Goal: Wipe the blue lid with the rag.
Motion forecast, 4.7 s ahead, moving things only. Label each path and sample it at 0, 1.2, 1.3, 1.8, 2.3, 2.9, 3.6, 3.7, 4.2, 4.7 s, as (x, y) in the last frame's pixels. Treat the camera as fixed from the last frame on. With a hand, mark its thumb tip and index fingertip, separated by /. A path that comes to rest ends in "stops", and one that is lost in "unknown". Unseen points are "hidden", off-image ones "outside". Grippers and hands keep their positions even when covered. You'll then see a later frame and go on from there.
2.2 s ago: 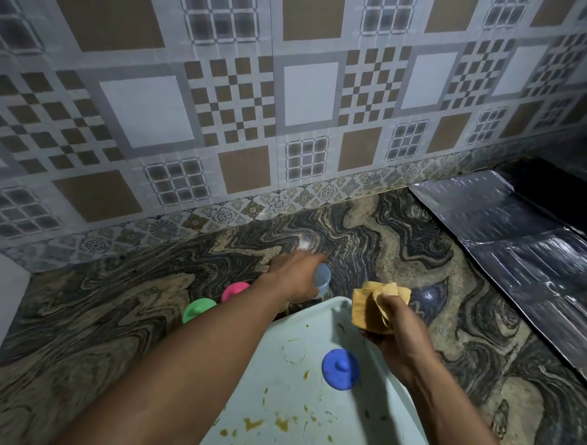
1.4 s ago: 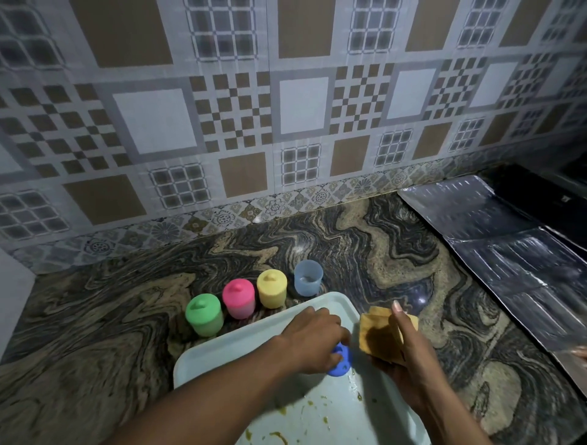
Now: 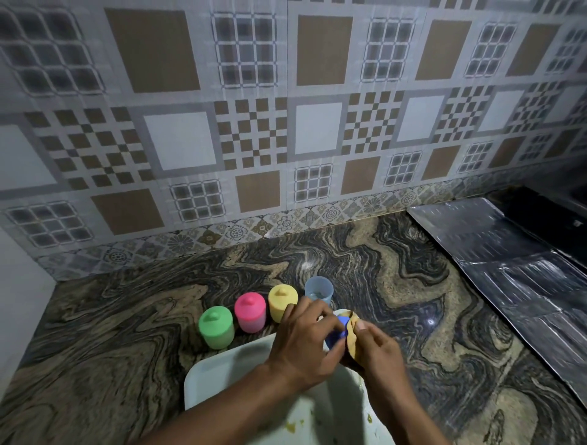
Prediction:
yellow rag: (352, 338) (344, 352) (340, 351) (338, 349) (328, 338) (322, 323) (323, 329) (321, 329) (317, 318) (320, 310)
blue lid: (339, 328) (328, 355) (323, 352) (318, 342) (316, 333) (311, 322) (308, 325) (305, 325) (305, 311) (307, 306)
left hand: (345, 337)/(338, 331) (337, 291)/(321, 327) (338, 289)/(326, 324) (318, 293)/(315, 325) (311, 281)/(298, 313) (275, 277)/(291, 302) (296, 277)/(305, 301) (299, 272)/(303, 298) (284, 268)/(293, 289) (276, 269)/(287, 289)
right hand: (357, 325)/(340, 322) (336, 330)/(332, 331) (332, 324)/(327, 327) (336, 323)/(334, 324) (332, 315)/(327, 316) (319, 310)/(318, 311) (323, 310)/(321, 310) (319, 308)/(317, 308) (317, 298)/(316, 299) (319, 297)/(316, 299)

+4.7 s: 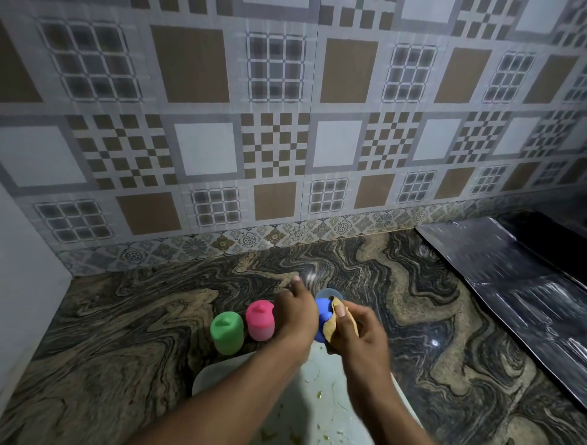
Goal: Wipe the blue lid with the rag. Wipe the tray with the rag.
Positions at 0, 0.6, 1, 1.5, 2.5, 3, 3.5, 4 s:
yellow rag: (336, 322) (334, 330) (343, 325) (354, 323) (362, 338) (356, 340) (337, 353) (302, 383)
blue lid: (323, 317) (323, 310) (323, 306) (339, 309) (334, 296) (336, 299) (333, 297) (331, 298)
left hand: (294, 277)/(302, 298) (286, 281)/(304, 300) (290, 270)/(305, 291) (345, 315)/(339, 306) (331, 291)/(330, 287) (335, 293)/(332, 289) (333, 293)/(329, 277) (239, 340)/(238, 344)
right hand: (336, 309)/(332, 310) (340, 320)/(342, 314) (354, 310)/(351, 306) (360, 310)/(359, 309) (382, 307)/(357, 318) (377, 309)/(345, 320) (348, 368)/(328, 352) (304, 380)/(293, 372)

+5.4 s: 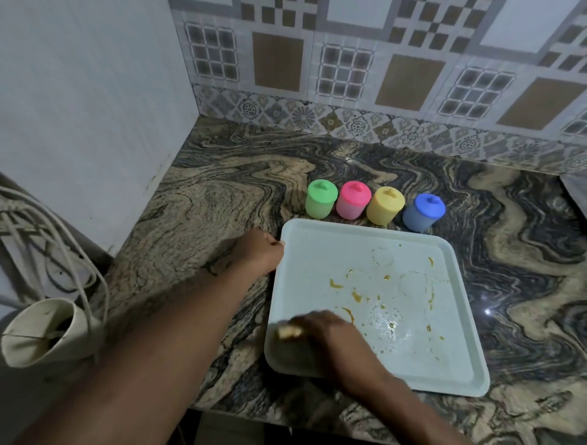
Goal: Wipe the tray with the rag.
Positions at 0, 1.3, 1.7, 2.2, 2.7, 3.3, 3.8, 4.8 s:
yellow rag: (291, 331) (332, 274) (346, 322) (326, 311) (318, 247) (377, 230) (367, 287) (393, 349)
left hand: (283, 239)/(276, 253) (283, 246)/(271, 245) (287, 244)/(275, 245) (286, 244)/(272, 243) (286, 245)/(273, 246) (284, 244)/(270, 246) (284, 245)/(269, 245) (355, 279)/(348, 253)
right hand: (307, 347)/(287, 322) (344, 297)/(335, 285) (365, 332)/(341, 315) (332, 341)/(325, 327) (326, 263)/(316, 255) (397, 247)/(382, 235) (384, 306)/(368, 290) (403, 386)/(392, 365)

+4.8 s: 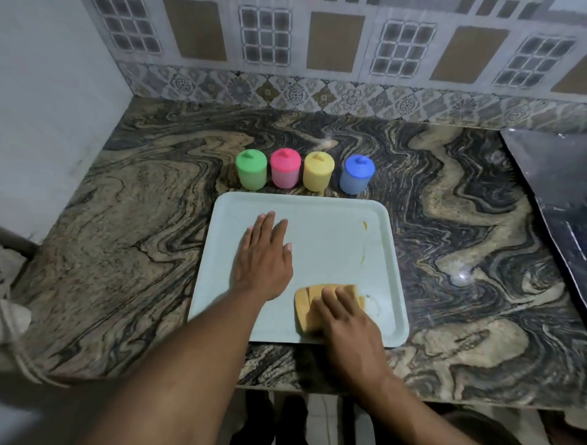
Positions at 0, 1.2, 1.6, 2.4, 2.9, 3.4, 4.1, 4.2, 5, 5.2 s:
yellow rag: (321, 303) (364, 202) (376, 280) (360, 276) (366, 305) (365, 321) (204, 307) (251, 285) (215, 273) (199, 326)
left hand: (288, 242)/(282, 218) (288, 241)/(282, 216) (288, 242)/(282, 218) (289, 241)/(283, 216) (291, 240)/(284, 218) (216, 238)/(205, 261) (217, 240)/(204, 265) (217, 233)/(204, 261) (212, 214)/(213, 228) (213, 213)/(213, 227)
right hand: (327, 335)/(321, 318) (389, 218)/(369, 202) (389, 303)/(390, 286) (368, 303)/(363, 292) (390, 333)/(373, 308) (373, 356)/(366, 327) (215, 323)/(204, 307) (262, 279)/(248, 280) (215, 306)/(209, 287) (207, 347)/(191, 326)

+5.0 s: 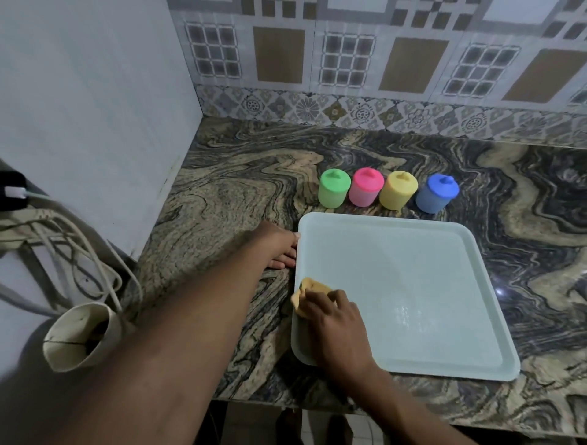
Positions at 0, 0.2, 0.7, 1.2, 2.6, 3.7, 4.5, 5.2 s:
yellow rag: (308, 294) (307, 350) (321, 229) (418, 234) (462, 330) (479, 346) (427, 353) (370, 246)
left hand: (296, 234)/(297, 248) (297, 232)/(294, 246) (299, 231)/(295, 243) (297, 232)/(293, 243) (391, 271)/(387, 237) (390, 272)/(387, 238) (390, 273)/(387, 238) (294, 240)/(295, 248)
right hand: (311, 328)/(302, 308) (319, 373)/(297, 349) (333, 249)/(313, 237) (429, 257)/(415, 234) (480, 395)/(471, 347) (510, 395)/(494, 373) (443, 428)/(421, 370) (383, 267)/(374, 254)

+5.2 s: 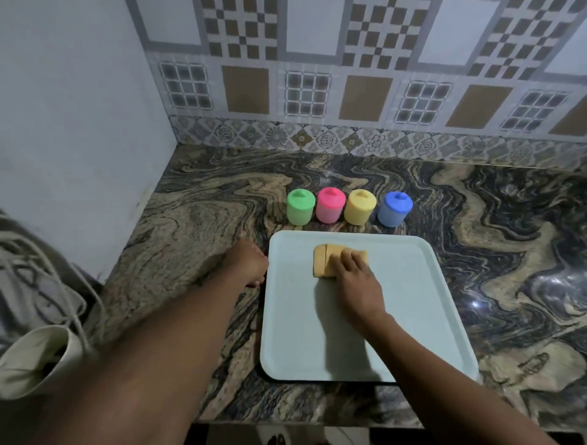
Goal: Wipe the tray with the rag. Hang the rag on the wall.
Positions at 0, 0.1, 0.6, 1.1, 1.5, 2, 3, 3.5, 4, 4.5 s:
yellow rag: (334, 260) (333, 272) (324, 394) (294, 270) (306, 361) (333, 147) outside outside outside outside
left hand: (262, 258)/(263, 266) (268, 252)/(263, 263) (278, 253)/(267, 257) (277, 253)/(271, 262) (277, 256)/(265, 264) (328, 151)/(313, 129) outside outside outside outside
right hand: (346, 278)/(338, 268) (348, 294)/(341, 284) (324, 420)/(320, 413) (304, 293)/(299, 281) (323, 342)/(301, 341) (341, 137)/(331, 149) outside outside outside outside

